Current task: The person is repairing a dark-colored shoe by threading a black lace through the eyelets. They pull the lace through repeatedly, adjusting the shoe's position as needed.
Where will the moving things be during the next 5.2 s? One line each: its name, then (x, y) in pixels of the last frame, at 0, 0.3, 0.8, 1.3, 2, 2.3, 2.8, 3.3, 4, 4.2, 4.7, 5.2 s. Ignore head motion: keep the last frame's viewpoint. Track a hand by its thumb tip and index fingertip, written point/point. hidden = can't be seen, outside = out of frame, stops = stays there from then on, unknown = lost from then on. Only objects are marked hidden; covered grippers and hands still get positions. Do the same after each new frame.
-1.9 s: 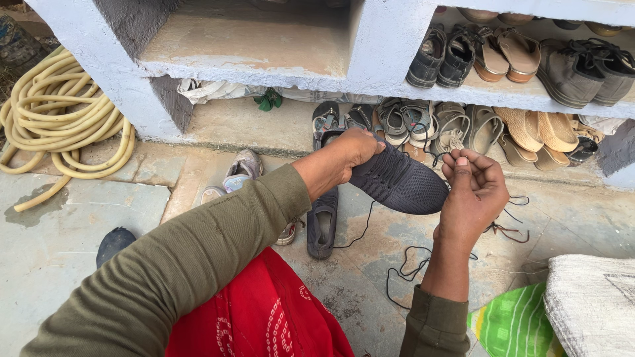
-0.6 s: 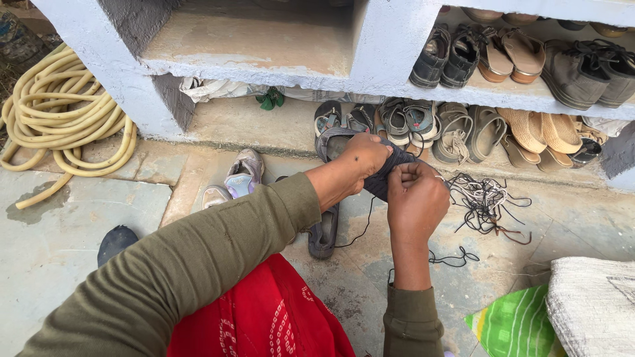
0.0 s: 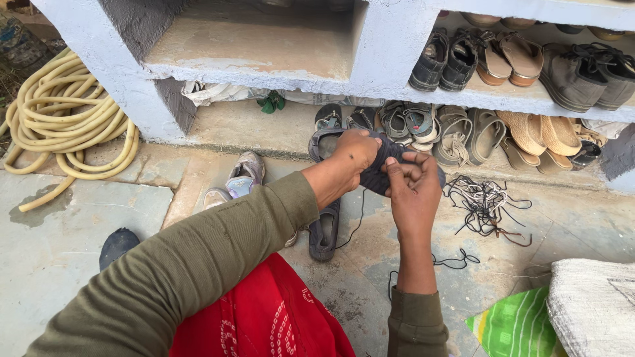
dark gray knit sneaker: (381, 164) (382, 148) (374, 145) (371, 143) (366, 139) (386, 179) (385, 182) (385, 186) (382, 186) (385, 186) (387, 183) (392, 189)
black shoelace: (362, 203) (363, 188) (359, 189) (391, 170) (349, 179) (370, 209) (372, 215) (371, 218) (363, 216) (367, 217) (364, 214) (422, 172)
left hand: (378, 140)/(369, 135) (367, 124)/(356, 119) (357, 118)/(346, 113) (356, 120)/(347, 115) (354, 118)/(346, 113) (386, 149)/(384, 144) (387, 154)/(390, 157) (389, 157)/(391, 161) (388, 157)/(388, 159) (390, 157)/(391, 160) (385, 151)/(389, 155) (400, 159)/(398, 154)
right hand: (391, 161)/(400, 163) (383, 168)/(377, 174) (371, 179)/(361, 184) (372, 192)/(377, 172) (393, 177)/(394, 173) (419, 165)/(423, 162) (412, 168)/(418, 168) (411, 175)/(417, 173) (404, 174)/(411, 176) (414, 172)/(415, 174) (413, 166)/(420, 160) (441, 167)/(443, 160)

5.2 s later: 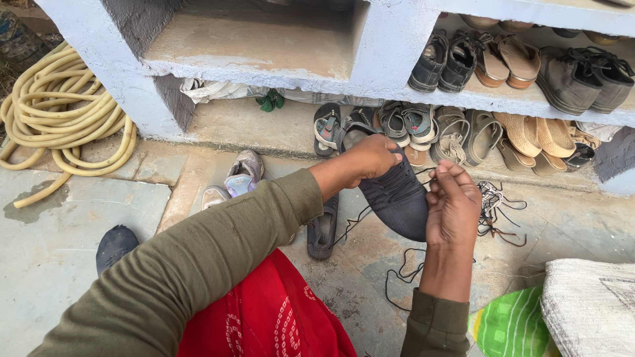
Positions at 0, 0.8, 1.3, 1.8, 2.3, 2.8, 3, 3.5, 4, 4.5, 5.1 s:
dark gray knit sneaker: (392, 188) (411, 189) (398, 169) (387, 171) (393, 167) (389, 187) (397, 188) (401, 185) (397, 182) (402, 189) (403, 186)
black shoelace: (422, 172) (452, 173) (464, 178) (382, 207) (392, 205) (415, 163) (418, 174) (437, 163) (429, 168) (428, 182) (424, 179)
left hand: (400, 158)/(398, 154) (401, 184)/(402, 160) (382, 175)/(385, 145) (388, 151)/(385, 153) (389, 127)/(379, 141) (412, 148)/(394, 154) (412, 149)/(392, 161) (397, 174)/(389, 158) (397, 170)/(392, 158) (396, 190)/(397, 173) (396, 186)/(397, 168)
right hand: (441, 167)/(443, 161) (508, 162)/(511, 148) (538, 173)/(539, 165) (402, 187)/(386, 180) (400, 215)/(401, 201) (401, 179)/(418, 170) (446, 161)/(440, 160) (492, 170)/(485, 169) (453, 172)/(456, 172) (445, 186)/(444, 184) (429, 185)/(438, 180)

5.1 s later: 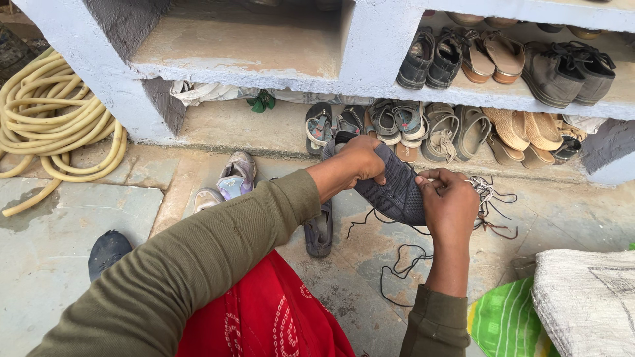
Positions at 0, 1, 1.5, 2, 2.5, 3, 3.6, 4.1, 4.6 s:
dark gray knit sneaker: (393, 182) (392, 176) (391, 167) (395, 172) (395, 171) (391, 169) (389, 165) (390, 171) (387, 166)
black shoelace: (413, 175) (395, 207) (379, 203) (382, 207) (381, 209) (381, 227) (373, 209) (420, 212) (377, 211)
left hand: (386, 182)/(387, 164) (387, 173)/(385, 155) (390, 169)/(386, 152) (382, 168)/(389, 153) (386, 166)/(390, 147) (377, 155)/(382, 142) (384, 165)/(382, 150) (376, 159)/(375, 148) (381, 164)/(378, 151)
right hand: (418, 181)/(426, 175) (421, 178)/(424, 176) (402, 172)/(404, 175) (429, 171)/(424, 173) (429, 169)/(431, 169) (426, 171)/(428, 165) (394, 170)/(401, 173) (461, 163)/(465, 167) (400, 173)/(407, 176)

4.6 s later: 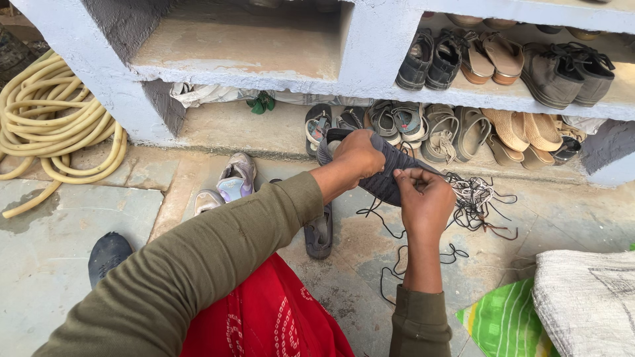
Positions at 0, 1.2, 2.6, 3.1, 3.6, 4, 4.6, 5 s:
dark gray knit sneaker: (387, 167) (367, 142) (392, 155) (394, 153) (391, 149) (392, 149) (388, 140) (363, 120)
black shoelace: (377, 212) (423, 203) (380, 201) (358, 203) (360, 210) (361, 213) (367, 190) (391, 170)
left hand: (381, 165)/(377, 152) (351, 142)/(344, 107) (384, 164)/(374, 135) (388, 145)/(381, 141) (387, 157)/(374, 126) (381, 157)/(368, 119) (377, 148)/(366, 123) (352, 126)/(335, 102)
right hand: (399, 174)/(406, 177) (590, 193)/(578, 179) (393, 175)/(407, 179) (372, 180)/(375, 183) (378, 196)/(391, 200) (377, 205)/(393, 197) (366, 187)/(362, 193) (428, 197)/(421, 192)

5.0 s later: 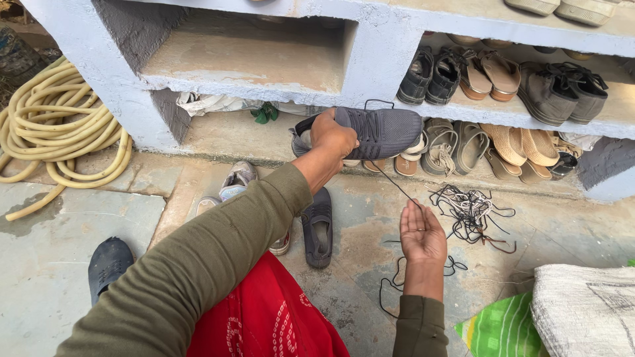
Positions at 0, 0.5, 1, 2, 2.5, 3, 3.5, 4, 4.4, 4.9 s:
dark gray knit sneaker: (365, 133) (365, 143) (343, 130) (320, 113) (352, 134) (363, 153) (371, 160) (376, 163) (378, 162) (354, 134)
black shoelace: (392, 181) (409, 212) (334, 172) (365, 187) (343, 202) (363, 203) (353, 198) (352, 206) (351, 207) (382, 182)
left hand: (354, 138)/(338, 115) (350, 149)/(337, 118) (330, 135)/(327, 114) (308, 120)/(301, 110) (341, 139)/(333, 121) (348, 153)/(348, 135) (357, 159)/(351, 131) (365, 167)/(361, 141) (372, 167)/(357, 138) (343, 134)/(325, 108)
right hand: (428, 208)/(421, 203) (460, 250)/(459, 242) (456, 238)/(450, 235) (431, 235)/(426, 222) (402, 203)/(404, 189) (388, 174)/(391, 168) (390, 181)/(394, 175) (390, 175)/(393, 168) (365, 188)/(369, 188) (392, 191)/(397, 189)

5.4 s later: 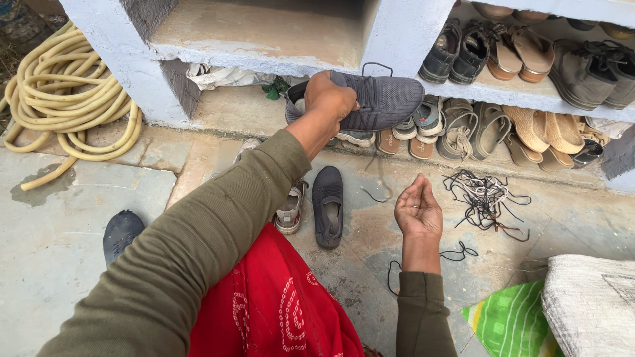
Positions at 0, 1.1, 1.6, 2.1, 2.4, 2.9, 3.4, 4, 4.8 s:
dark gray knit sneaker: (364, 101) (346, 97) (334, 99) (372, 136) (376, 143) (380, 144) (383, 156) (385, 160) (393, 162)
black shoelace: (380, 169) (377, 170) (382, 179) (374, 205) (371, 202) (369, 197) (374, 209) (375, 213) (381, 212)
left hand: (354, 103)/(339, 84) (332, 97)/(314, 76) (323, 100)/(309, 79) (360, 135)/(356, 110) (370, 146)/(372, 121) (373, 154)/(382, 121) (379, 165)/(387, 139) (385, 167)/(395, 141) (392, 161)/(391, 123)
right hand: (427, 183)/(425, 178) (405, 209)/(403, 200) (449, 209)/(446, 199) (405, 146)/(399, 140) (390, 154)/(391, 147) (393, 155)/(393, 149) (392, 162)/(395, 155) (396, 165)/(399, 161) (403, 160)/(409, 158)

